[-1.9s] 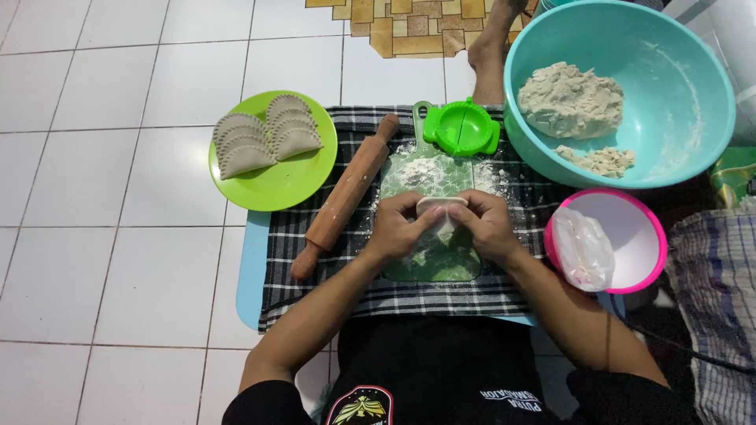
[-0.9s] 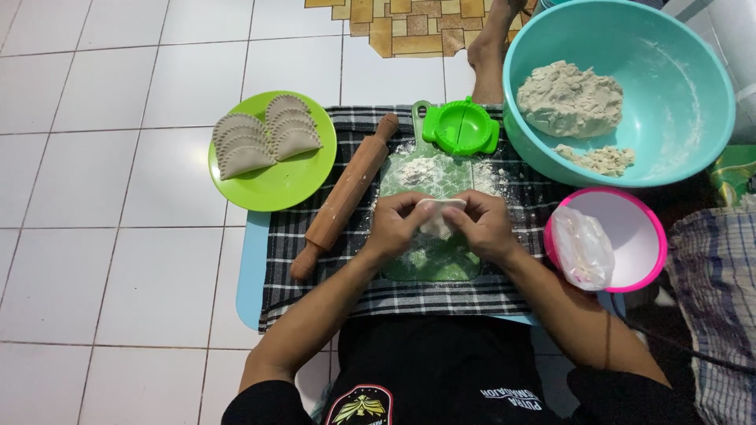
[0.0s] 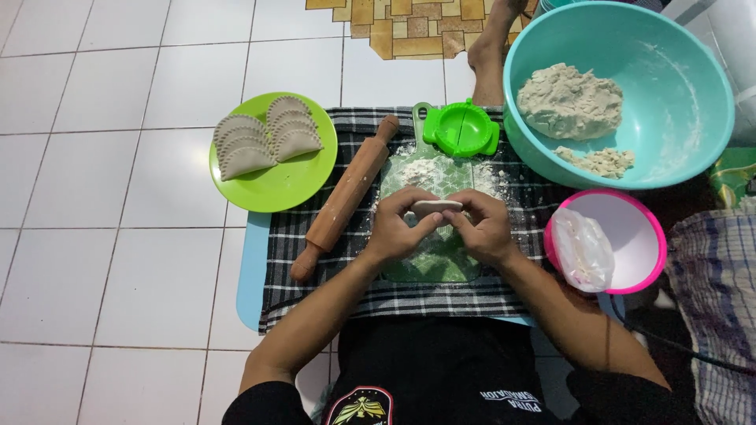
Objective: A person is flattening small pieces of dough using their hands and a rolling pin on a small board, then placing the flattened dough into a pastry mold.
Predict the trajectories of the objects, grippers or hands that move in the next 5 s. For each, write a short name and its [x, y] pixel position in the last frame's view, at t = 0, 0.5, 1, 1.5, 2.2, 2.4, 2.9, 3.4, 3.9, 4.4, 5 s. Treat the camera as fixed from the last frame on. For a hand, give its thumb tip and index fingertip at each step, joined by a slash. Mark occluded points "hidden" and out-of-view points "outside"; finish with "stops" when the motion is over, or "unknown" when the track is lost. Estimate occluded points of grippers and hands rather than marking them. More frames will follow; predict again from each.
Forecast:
small white piece of dough: [437, 210] [441, 220] [438, 223] [439, 215] [441, 231] [439, 227] [444, 213] [440, 200] stops
left hand: [439, 216]/[438, 198] [434, 208]/[434, 212] [436, 209]/[436, 216] [430, 200]/[434, 200] [439, 206]/[426, 234] [431, 203]/[417, 230] [437, 209]/[429, 219] [437, 205]/[431, 191] [430, 197]/[425, 186] [425, 194]/[421, 185] [438, 205]/[427, 182]
right hand: [445, 209]/[442, 208] [441, 215]/[445, 222] [445, 212]/[443, 223] [441, 210]/[441, 216] [443, 217]/[440, 228] [448, 212]/[442, 221] [459, 198]/[452, 206] [449, 202]/[453, 184] [451, 199]/[456, 179] [457, 195]/[466, 178] [455, 197]/[460, 181]

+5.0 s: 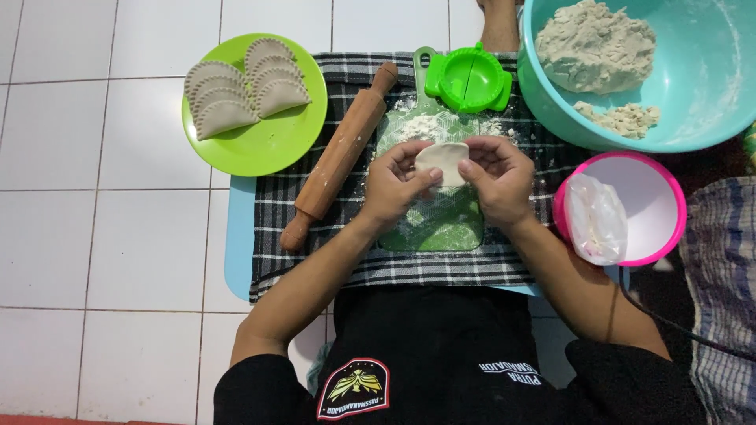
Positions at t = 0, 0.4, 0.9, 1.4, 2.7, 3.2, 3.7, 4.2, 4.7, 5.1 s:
right hand: [460, 161]/[466, 142] [459, 163]/[465, 144] [451, 172]/[459, 143] [449, 173]/[457, 142] [455, 174]/[461, 147] [453, 172]/[459, 146] [453, 170]/[460, 146] [455, 169]/[461, 146] [447, 172]/[454, 145] [448, 172]/[452, 147]

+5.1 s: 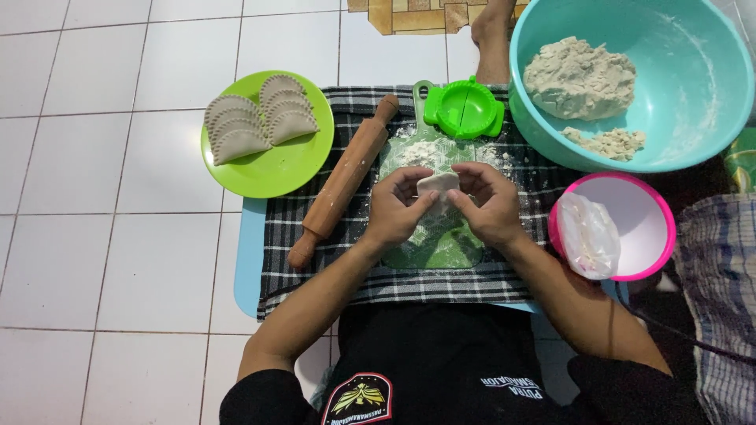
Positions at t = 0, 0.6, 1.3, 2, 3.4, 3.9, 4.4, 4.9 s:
small white piece of dough: [438, 189] [438, 192] [438, 193] [437, 196] [435, 201] [439, 202] [438, 208] [438, 214]
left hand: [441, 193]/[432, 170] [439, 191]/[429, 170] [440, 192]/[430, 172] [441, 195]/[434, 174] [434, 190]/[431, 195] [445, 210]/[437, 180] [435, 191]/[433, 197] [437, 190]/[440, 189]
right hand: [447, 192]/[450, 169] [449, 195]/[447, 194] [453, 194]/[445, 190] [447, 195]/[449, 198] [448, 196]/[446, 200] [455, 190]/[452, 195] [445, 199]/[446, 204] [445, 197]/[442, 197]

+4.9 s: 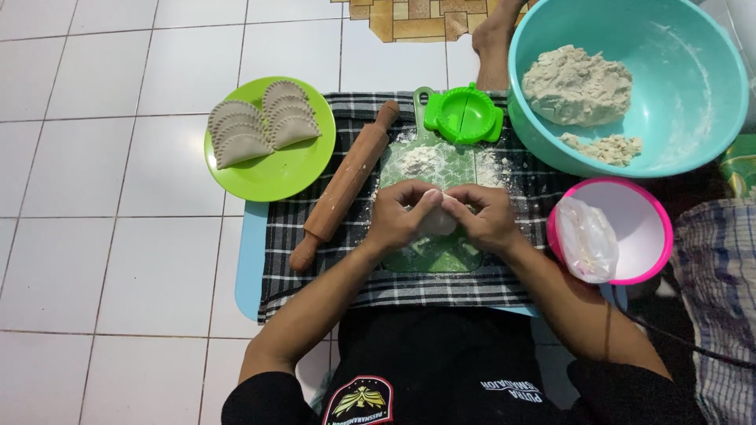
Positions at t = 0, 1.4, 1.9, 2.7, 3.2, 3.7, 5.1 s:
small white piece of dough: [438, 217] [442, 210] [448, 205] [443, 215] [441, 218] [447, 212] [440, 195]
left hand: [437, 194]/[440, 193] [434, 193]/[432, 205] [433, 195]/[435, 200] [435, 196]/[435, 201] [438, 199]/[438, 203] [437, 198]/[441, 195] [438, 194]/[437, 175]
right hand: [445, 201]/[442, 201] [450, 199]/[444, 208] [458, 192]/[456, 202] [448, 200]/[443, 209] [446, 200]/[441, 206] [455, 195]/[453, 204] [450, 200]/[453, 175]

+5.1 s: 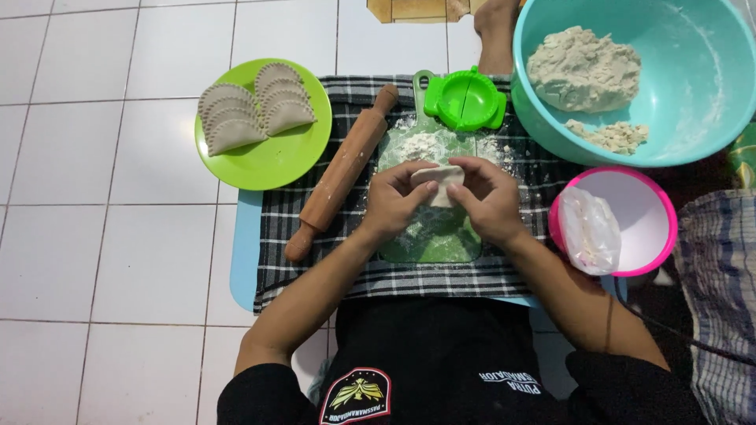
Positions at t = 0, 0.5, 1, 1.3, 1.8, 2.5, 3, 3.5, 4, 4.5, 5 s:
small white piece of dough: [439, 184] [447, 190] [440, 177] [440, 180] [441, 181] [443, 182] [445, 190] [442, 190] [431, 169] [444, 188] [449, 182]
left hand: [437, 183]/[436, 163] [431, 172]/[434, 170] [438, 182]/[433, 159] [442, 189]/[430, 157] [439, 186]/[431, 163] [436, 184]/[434, 174] [443, 194]/[444, 185] [443, 192]/[443, 192] [426, 176]/[434, 172] [444, 194]/[448, 185] [436, 188]/[436, 175]
right hand: [449, 189]/[453, 163] [455, 179]/[456, 176] [461, 172]/[455, 161] [459, 173]/[455, 160] [458, 172]/[457, 166] [449, 182]/[456, 172] [449, 185]/[450, 176] [449, 188]/[452, 178] [427, 201]/[430, 193] [450, 182]/[448, 176] [468, 166]/[461, 166]

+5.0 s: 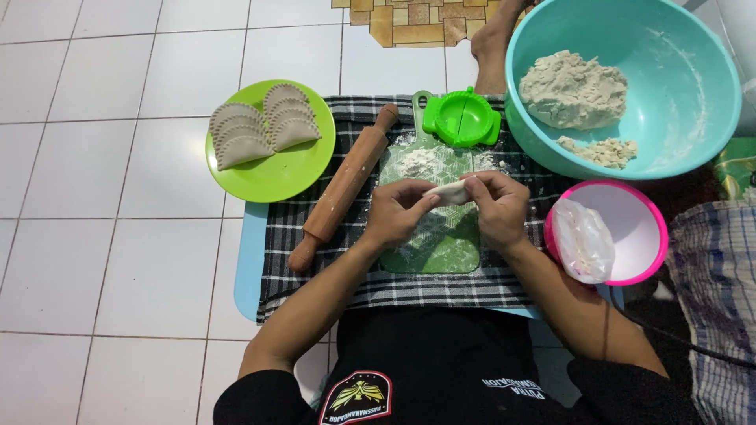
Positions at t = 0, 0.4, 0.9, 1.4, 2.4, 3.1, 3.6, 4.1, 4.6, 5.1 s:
left hand: [437, 198]/[437, 186] [437, 195]/[436, 182] [428, 186]/[424, 174] [431, 186]/[429, 174] [434, 193]/[432, 181] [440, 199]/[439, 180] [439, 199]/[438, 172] [446, 222]/[441, 169] [451, 240]/[448, 172] [442, 201]/[443, 175]
right hand: [468, 177]/[461, 177] [456, 188]/[463, 178] [455, 189]/[460, 174] [463, 186]/[459, 175] [446, 198]/[453, 182] [450, 190]/[461, 176] [446, 195]/[455, 170] [446, 202]/[463, 167] [439, 214]/[456, 177] [438, 209]/[445, 185]

